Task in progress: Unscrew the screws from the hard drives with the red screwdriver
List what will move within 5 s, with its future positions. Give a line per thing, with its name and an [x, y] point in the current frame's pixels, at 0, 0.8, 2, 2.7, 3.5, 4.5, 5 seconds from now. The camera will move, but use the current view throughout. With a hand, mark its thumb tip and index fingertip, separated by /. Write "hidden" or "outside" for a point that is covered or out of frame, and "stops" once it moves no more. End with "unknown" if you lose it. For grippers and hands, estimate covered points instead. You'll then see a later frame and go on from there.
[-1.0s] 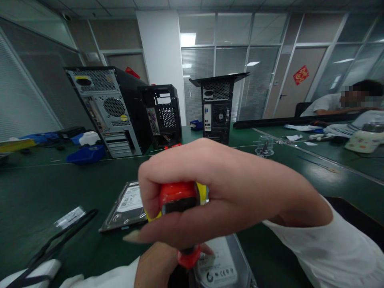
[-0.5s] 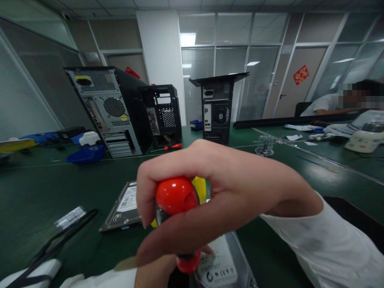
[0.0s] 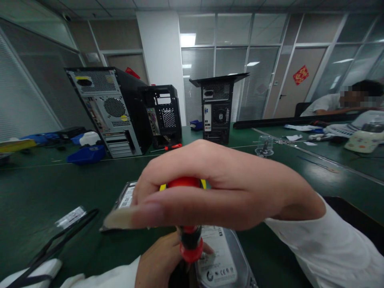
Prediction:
red and black screwdriver: [190, 238] hidden hidden hidden hidden [187, 252] hidden

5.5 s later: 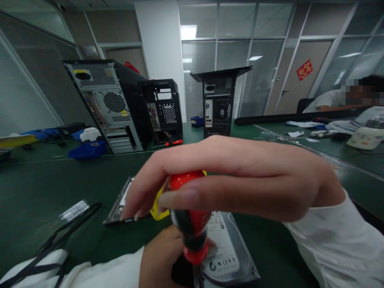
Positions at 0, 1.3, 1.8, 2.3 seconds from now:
left hand: outside/[209, 246] outside/[211, 247] [205, 264]/[209, 245] [202, 266]/[206, 244]

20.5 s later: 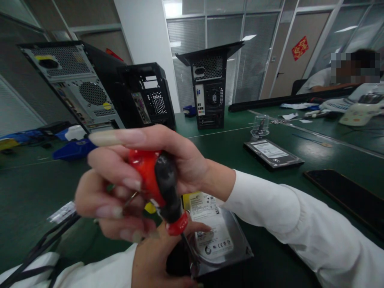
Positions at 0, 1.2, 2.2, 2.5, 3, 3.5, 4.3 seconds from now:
red and black screwdriver: hidden [179, 131] [222, 163] [212, 167] stops
yellow plastic bin: [168, 192] [168, 192] [168, 192] [168, 192] [167, 177] [176, 159] [173, 158]
left hand: outside/[203, 231] outside/[203, 233] outside/[205, 233] outside/[205, 234] outside/[205, 232] [191, 283]/[204, 232] [191, 275]/[200, 232]

